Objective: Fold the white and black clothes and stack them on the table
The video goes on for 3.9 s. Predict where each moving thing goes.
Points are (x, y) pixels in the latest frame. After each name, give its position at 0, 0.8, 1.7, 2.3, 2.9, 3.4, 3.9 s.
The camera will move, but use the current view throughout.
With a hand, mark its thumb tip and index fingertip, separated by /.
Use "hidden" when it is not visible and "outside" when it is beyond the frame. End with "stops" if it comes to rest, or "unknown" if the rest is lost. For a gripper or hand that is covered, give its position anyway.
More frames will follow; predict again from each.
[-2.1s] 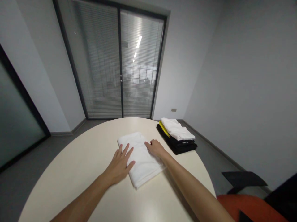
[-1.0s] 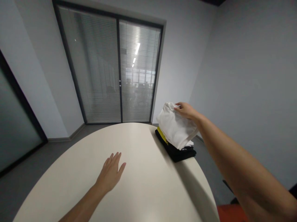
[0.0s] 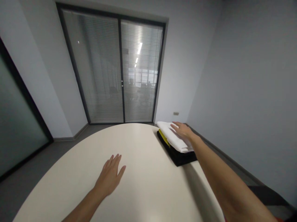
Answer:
left hand: (124, 167)/(120, 157) (123, 168)/(121, 159) (129, 167)/(128, 156) unknown
right hand: (171, 125)/(173, 123) (143, 151)/(145, 145) (138, 167)/(141, 153) (139, 167)/(141, 153) unknown

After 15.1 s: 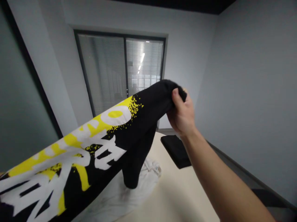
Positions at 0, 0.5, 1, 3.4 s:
black shirt with yellow and white print: (95, 154) (126, 186) (126, 186) hidden
plain black garment: (176, 149) (178, 148) (176, 141) (132, 184)
plain black garment: (182, 165) (182, 165) (182, 165) (178, 150)
right hand: (173, 91)/(171, 94) (179, 148)/(182, 147) (170, 129)/(170, 128) (184, 144)/(181, 142)

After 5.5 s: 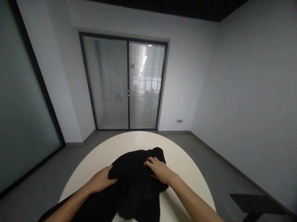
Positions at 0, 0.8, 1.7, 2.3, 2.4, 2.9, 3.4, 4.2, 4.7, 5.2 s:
white garment: (122, 218) hidden hidden (88, 197) (89, 196) (96, 188) (93, 193) stops
plain black garment: (90, 207) (67, 208) (52, 196) (58, 183) (59, 182) (66, 177) (68, 183) stops
plain black garment: (137, 179) (134, 178) (112, 150) (115, 145) (115, 145) (117, 141) (116, 145) stops
left hand: (115, 180)/(117, 168) (111, 207)/(110, 169) (103, 164)/(96, 152) (110, 156)/(103, 146) (110, 155)/(102, 145) (113, 151)/(105, 143) (130, 161)/(128, 151) (137, 166)/(136, 157) stops
right hand: (152, 176)/(143, 165) (154, 211)/(151, 177) (162, 174)/(165, 166) stops

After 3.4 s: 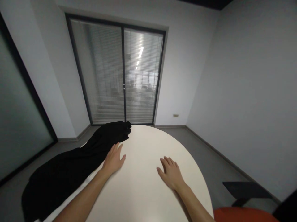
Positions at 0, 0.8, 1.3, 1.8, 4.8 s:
left hand: (124, 154)/(122, 144) (132, 160)/(130, 151) stops

